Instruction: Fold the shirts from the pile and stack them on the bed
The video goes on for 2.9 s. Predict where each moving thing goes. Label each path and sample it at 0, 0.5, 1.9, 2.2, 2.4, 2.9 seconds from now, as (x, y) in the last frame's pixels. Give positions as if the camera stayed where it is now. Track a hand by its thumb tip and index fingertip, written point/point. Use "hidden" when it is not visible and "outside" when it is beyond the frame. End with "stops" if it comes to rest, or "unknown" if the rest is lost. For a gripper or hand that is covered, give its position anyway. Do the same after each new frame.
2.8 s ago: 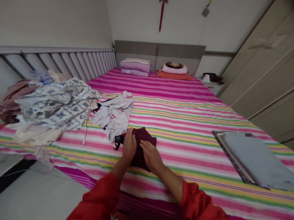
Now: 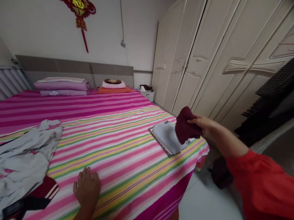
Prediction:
maroon shirt: (151, 154) (174, 133) (173, 134) (173, 137) stops

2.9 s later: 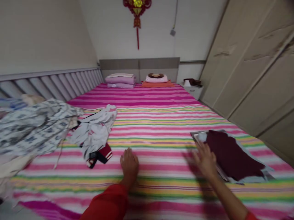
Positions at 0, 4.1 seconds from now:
white shirt with pink stars: (95, 130) (153, 177)
left hand: (132, 156)/(131, 149) outside
right hand: (191, 150)/(191, 141) (178, 151)/(179, 152)

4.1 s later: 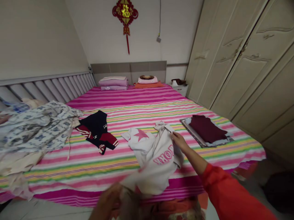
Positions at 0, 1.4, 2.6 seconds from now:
left hand: (119, 185)/(121, 185) (123, 174)/(124, 170) (152, 189)/(148, 200)
right hand: (172, 130)/(172, 132) (177, 155)/(174, 150) (178, 163)/(176, 169)

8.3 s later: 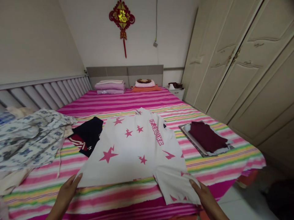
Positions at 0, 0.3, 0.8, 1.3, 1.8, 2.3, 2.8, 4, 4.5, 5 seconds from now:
right hand: (189, 179)/(186, 182) (190, 205)/(193, 208) (173, 135)/(175, 137) (170, 136)/(172, 133) (158, 129)/(158, 126) (154, 132)/(156, 128) (155, 133)/(156, 129) (153, 134)/(156, 130) (171, 145)/(172, 140) (178, 165)/(183, 158)

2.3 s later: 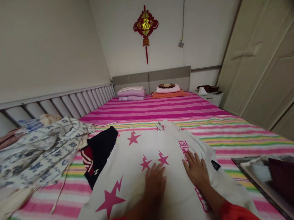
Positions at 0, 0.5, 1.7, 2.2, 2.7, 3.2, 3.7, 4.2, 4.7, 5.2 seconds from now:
white shirt with pink stars: (154, 177) (154, 177) (154, 177) (154, 177) (154, 177) (154, 177) (154, 182) (153, 189) (156, 192) (156, 188)
left hand: (162, 177)/(165, 169) (144, 140)/(143, 136) (141, 191)/(141, 178) (132, 198)/(132, 182) (130, 219)/(130, 200) outside outside outside outside outside
right hand: (184, 160)/(185, 152) (185, 161)/(186, 153) (182, 163)/(186, 157) (225, 202)/(222, 187) outside outside outside unknown

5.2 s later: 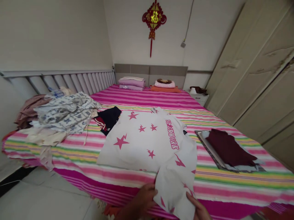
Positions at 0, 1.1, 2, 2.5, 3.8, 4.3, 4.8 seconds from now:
left hand: (156, 191)/(157, 187) (97, 162)/(98, 162) (99, 146)/(99, 146) (109, 135)/(112, 134) unknown
right hand: (186, 190)/(174, 190) (201, 200)/(193, 195) unknown

